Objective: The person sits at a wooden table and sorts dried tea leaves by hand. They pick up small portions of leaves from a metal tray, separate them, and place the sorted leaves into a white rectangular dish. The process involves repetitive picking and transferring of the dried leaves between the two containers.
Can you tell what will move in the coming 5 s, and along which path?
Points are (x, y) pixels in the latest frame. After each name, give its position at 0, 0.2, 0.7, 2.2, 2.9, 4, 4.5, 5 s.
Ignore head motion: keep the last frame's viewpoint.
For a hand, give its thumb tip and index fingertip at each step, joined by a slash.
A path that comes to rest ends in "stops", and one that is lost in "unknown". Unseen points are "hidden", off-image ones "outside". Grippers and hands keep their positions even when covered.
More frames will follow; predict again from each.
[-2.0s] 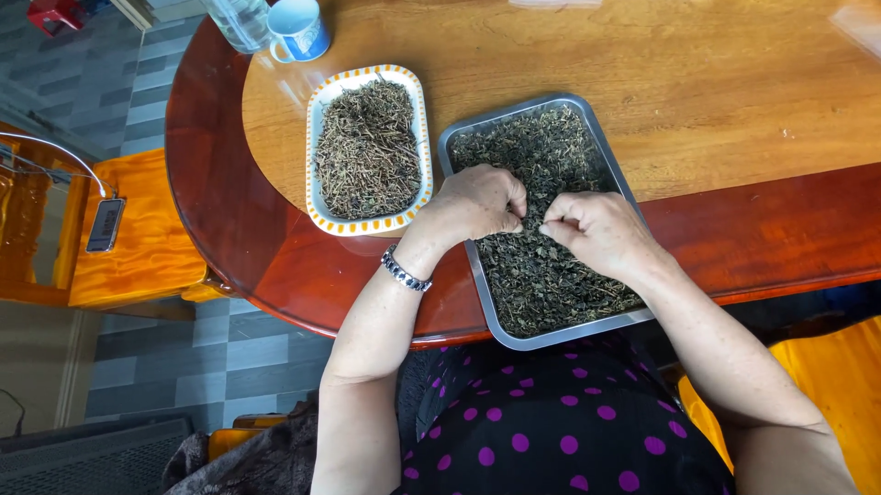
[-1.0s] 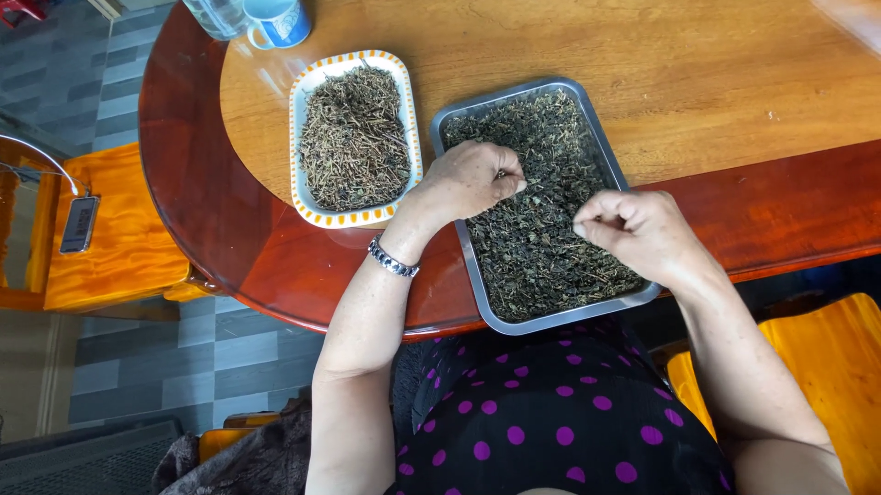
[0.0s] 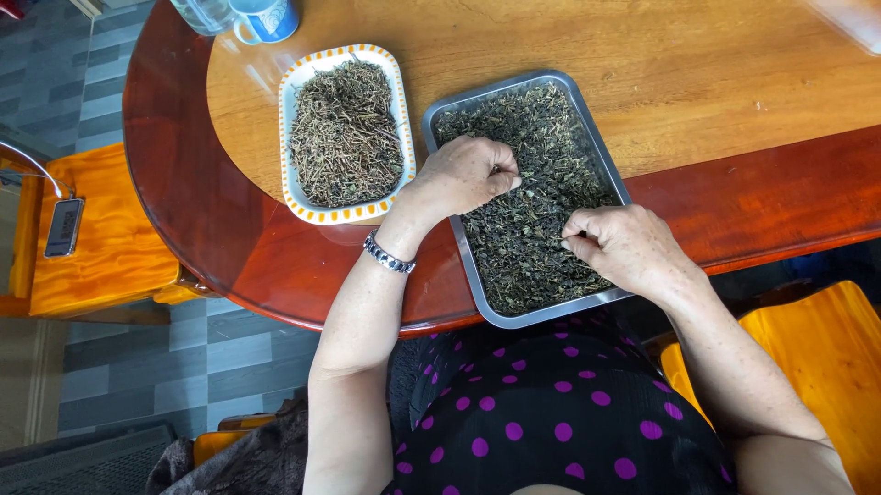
white rectangular dish with orange-patterned rim: (347, 133) (347, 133) (347, 133) (347, 133) (378, 181) (372, 189) (373, 191) (379, 194)
left hand: (515, 181)/(518, 180) (533, 170)/(535, 181) (546, 133)/(576, 182) (399, 198)/(390, 194) (435, 258)/(429, 264) (457, 171)/(458, 168) (470, 178)/(469, 178) (506, 186)/(502, 186)
right hand: (568, 242)/(566, 240) (573, 231)/(567, 232) (545, 172)/(541, 179) (625, 228)/(634, 187) (622, 234)/(628, 196) (626, 235)/(632, 200) (623, 235)/(628, 201) (625, 227)/(630, 199)

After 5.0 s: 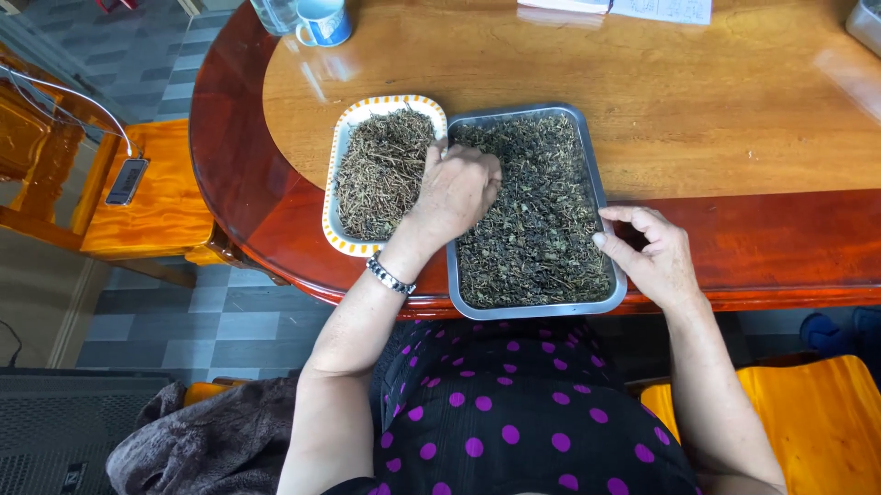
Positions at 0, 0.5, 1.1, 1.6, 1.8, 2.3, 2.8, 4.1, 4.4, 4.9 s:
left hand: (495, 188)/(492, 189) (512, 198)/(510, 200) (509, 193)/(509, 194) (509, 193)/(517, 184) (506, 190)/(517, 184) (503, 188)/(512, 179) (505, 202)/(511, 193) (483, 163)/(490, 156) (492, 171)/(499, 156) (478, 157)/(496, 150)
right hand: (594, 239)/(600, 213) (560, 202)/(564, 184) (540, 198)/(538, 188) (543, 195)/(530, 182) (542, 184)/(532, 183) (535, 177)/(536, 178) (543, 190)/(542, 184) (566, 187)/(561, 183) (579, 222)/(574, 210) (543, 202)/(542, 204)

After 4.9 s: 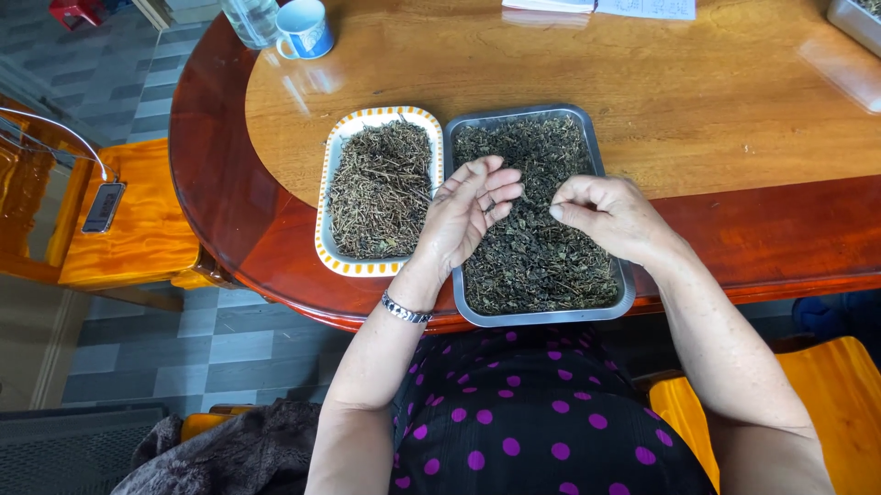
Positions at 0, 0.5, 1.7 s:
small dried tea sprig: (540, 205) (567, 211) (572, 216)
left hand: (483, 168)/(501, 160) (504, 191)/(514, 169) (570, 239)/(564, 223)
right hand: (553, 210)/(553, 213) (580, 200)/(573, 186) (599, 205)/(598, 200)

